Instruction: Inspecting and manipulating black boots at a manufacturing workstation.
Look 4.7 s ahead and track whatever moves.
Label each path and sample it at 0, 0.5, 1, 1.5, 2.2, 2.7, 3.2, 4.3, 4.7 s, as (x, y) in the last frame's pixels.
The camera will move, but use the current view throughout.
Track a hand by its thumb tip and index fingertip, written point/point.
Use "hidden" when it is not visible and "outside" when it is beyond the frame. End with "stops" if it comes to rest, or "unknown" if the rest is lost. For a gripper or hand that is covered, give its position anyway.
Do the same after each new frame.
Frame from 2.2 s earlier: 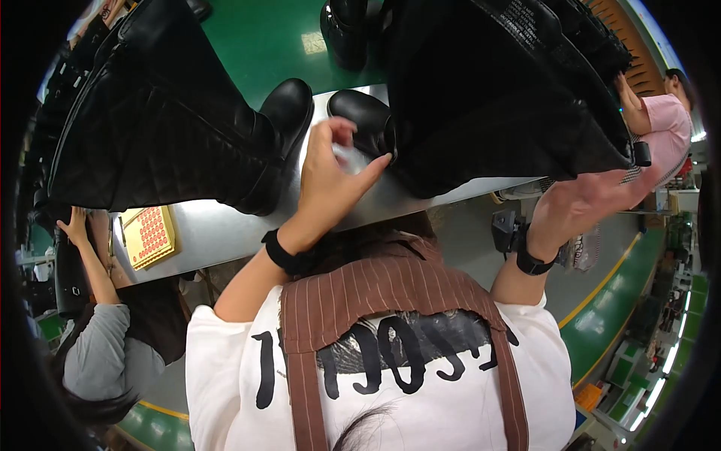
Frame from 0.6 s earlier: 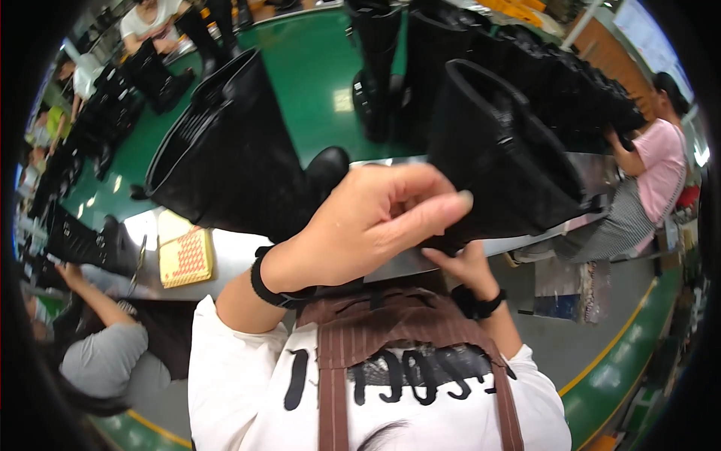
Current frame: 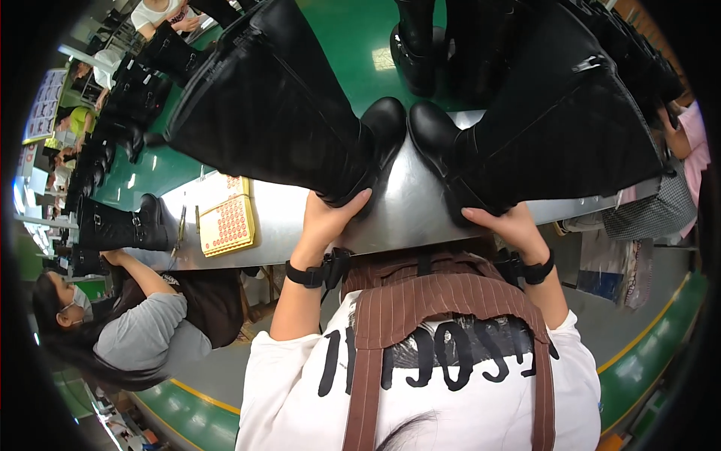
black quilted tall boot: (293, 124) (330, 158) (285, 170) (368, 261) (295, 35) (290, 26) (328, 145) (92, 298) (65, 265)
black quilted tall boot: (541, 141) (529, 164) (550, 185) (453, 238) (468, 54) (468, 50) (480, 66) (419, 139) (380, 106)
left hand: (370, 196)/(353, 170) (378, 177)/(395, 160) (374, 205)/(367, 176) (335, 177)/(371, 154) (317, 167)/(353, 138) (322, 168)/(358, 142) (320, 164)/(357, 138) (317, 158)/(340, 154) (387, 203)/(358, 155)
right hand: (468, 213)/(473, 183) (479, 204)/(466, 183) (467, 183)/(451, 158) (472, 153)/(441, 154) (528, 165)/(492, 145) (522, 161)/(485, 144) (531, 156)/(492, 139) (434, 141)/(426, 116) (383, 185)/(371, 140)

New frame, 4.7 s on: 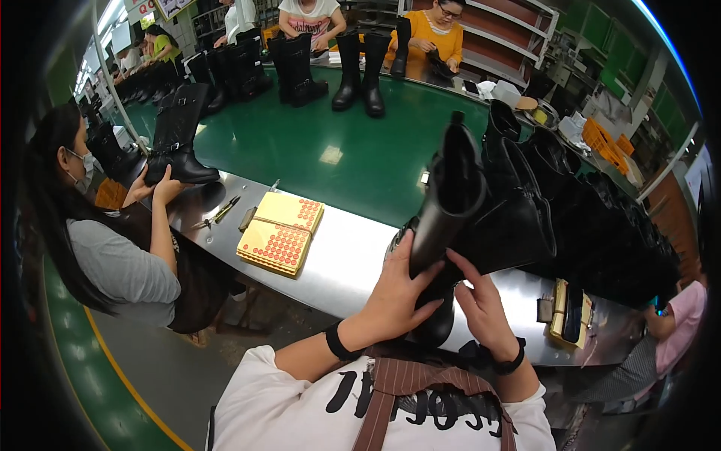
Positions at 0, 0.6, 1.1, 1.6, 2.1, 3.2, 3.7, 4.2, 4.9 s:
black quilted tall boot: (442, 214) (468, 159) (416, 102) (421, 73) (424, 85) stops
black quilted tall boot: (490, 242) (443, 215) (442, 133) (442, 82) (438, 92) (438, 92) (438, 92) (438, 92) (422, 92)
pair of black buckled boots: (518, 158) (518, 158) (518, 158) (518, 158) (518, 158) (443, 163) (332, 124) (183, 139) (183, 139)
left hand: (437, 303)/(438, 261) (420, 261)/(405, 245) (408, 138)/(387, 153) (431, 120)/(422, 107) (421, 159)/(417, 149) (446, 157)/(435, 152) (355, 139)/(336, 134) (435, 165)/(416, 155) (420, 125)/(409, 105)
right hand: (453, 289)/(454, 257) (475, 313)/(476, 287) (473, 332)/(476, 327) (462, 365)/(463, 358) (467, 340)/(474, 334) (470, 328)/(474, 327) (471, 330)/(474, 327) (467, 338)/(473, 334) (462, 359)/(468, 356)

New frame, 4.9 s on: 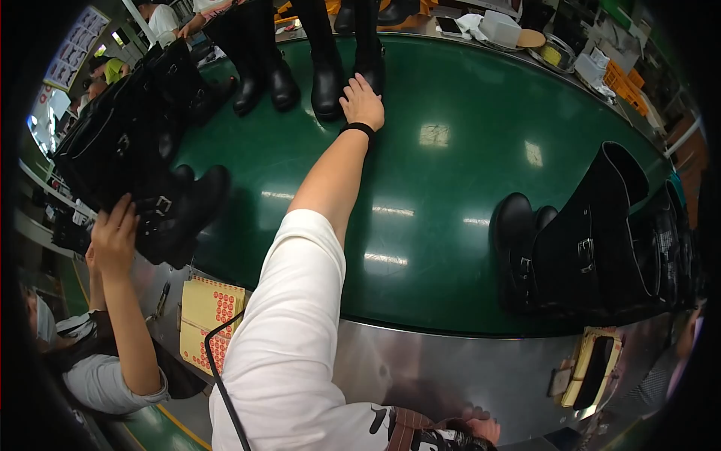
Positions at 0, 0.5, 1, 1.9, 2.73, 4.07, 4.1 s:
black quilted tall boot: (368, 51) (364, 54) (363, 58) (351, 72) stops
black quilted tall boot: (569, 242) (569, 242) (569, 242) (569, 242) (389, 99) outside outside
black quilted tall boot: (642, 248) (642, 248) (642, 248) (642, 248) (443, 113) (563, 436) (563, 436)
left hand: (378, 98)/(355, 74) (366, 108)/(356, 111) (373, 112)/(348, 96) (604, 363)/(665, 328) (467, 149)/(420, 118) outside outside
right hand: (456, 417)/(463, 417) (456, 418)/(463, 419) (453, 421)/(462, 424) (454, 412)/(460, 419) (456, 410)/(460, 418) outside/(546, 436) outside

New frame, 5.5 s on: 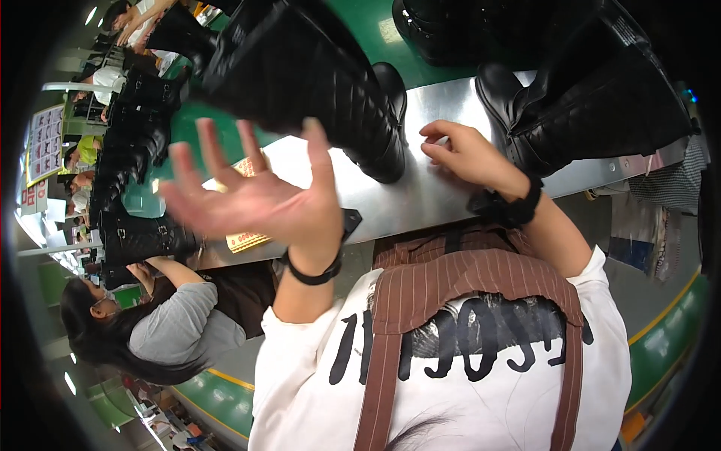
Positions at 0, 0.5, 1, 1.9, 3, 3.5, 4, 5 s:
black quilted tall boot: (315, 90) (322, 94) (313, 109) (325, 92) (333, 106) (316, 101) stops
black quilted tall boot: (580, 107) (580, 107) (580, 107) (580, 107) (580, 107) (597, 137) (573, 85) (577, 84)
left hand: (322, 130)/(164, 173) (387, 145)/(372, 127) (392, 146)/(342, 135) (399, 171)/(370, 148) (390, 161)/(354, 145) (511, 167)/(499, 96) (515, 117)/(507, 107) (522, 125)/(522, 146)
right hand: (426, 145)/(423, 135) (404, 141)/(407, 138) (400, 153)/(409, 156) (396, 115)/(393, 145) (525, 183)/(541, 121) (614, 279)/(662, 228) unknown

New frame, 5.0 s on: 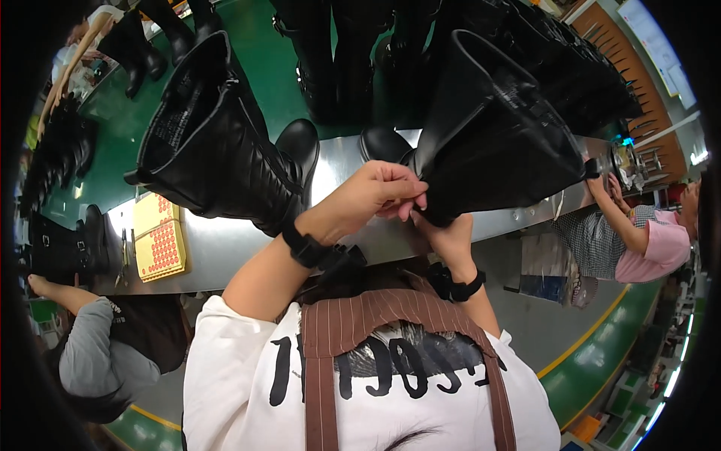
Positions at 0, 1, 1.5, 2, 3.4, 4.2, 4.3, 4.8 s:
black quilted tall boot: (231, 147) (244, 141) (230, 193) (311, 231) (291, 86) (293, 122) (290, 122) (379, 291)
black quilted tall boot: (490, 141) (459, 135) (442, 178) (444, 214) (421, 89) (416, 97) (418, 93) (457, 303)
left hand: (420, 184)/(417, 204) (303, 221)/(283, 191) (295, 220)/(298, 190) (311, 228)/(294, 170) (262, 191)/(301, 169) (269, 186)/(309, 165) (272, 183)/(323, 165) (328, 186)/(360, 188)
right hand: (415, 214)/(424, 193) (387, 220)/(393, 184) (403, 216)/(390, 193) (377, 239)/(373, 206) (453, 197)/(422, 181) (449, 194)/(418, 180) (444, 199)/(409, 184) (513, 171)/(480, 127)

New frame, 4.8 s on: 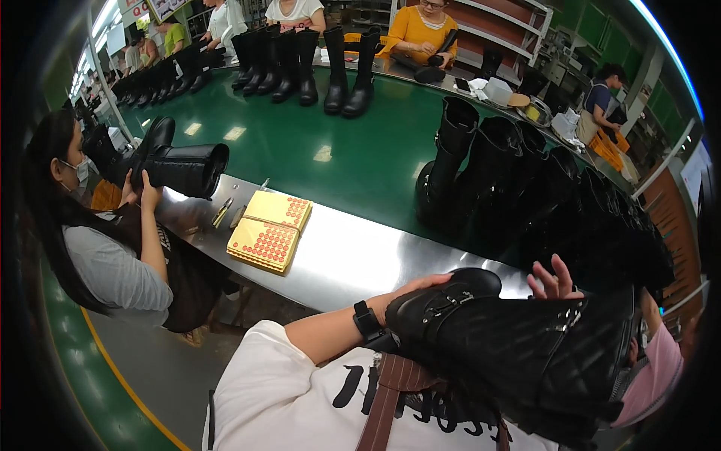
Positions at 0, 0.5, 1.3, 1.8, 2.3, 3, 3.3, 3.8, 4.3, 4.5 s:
black quilted tall boot: (496, 333) (492, 262) (411, 235) (432, 211) (361, 87) (396, 79) (412, 78) stops
black quilted tall boot: (496, 389) (525, 267) (437, 238) (427, 252) (365, 141) (442, 80) stops
pair of black buckled boots: (467, 169) (467, 169) (467, 169) (467, 169) (467, 169) (467, 169) (467, 169) (468, 144) (394, 102) (376, 125)
left hand: (446, 276)/(466, 287) (411, 244)/(420, 248) (436, 284)/(421, 256) (425, 248)/(416, 241) (357, 122)/(344, 127) (394, 130)/(396, 114) (397, 129)/(392, 124) (456, 200)/(436, 172) (372, 123)/(360, 119) (357, 143)/(341, 136)
right hand: (568, 299)/(558, 269) (530, 275)/(532, 266) (408, 319)/(434, 253) (470, 294)/(464, 284) (465, 330)/(463, 335) (450, 342)/(455, 345) (449, 340)/(456, 344) (452, 330)/(457, 336) stops

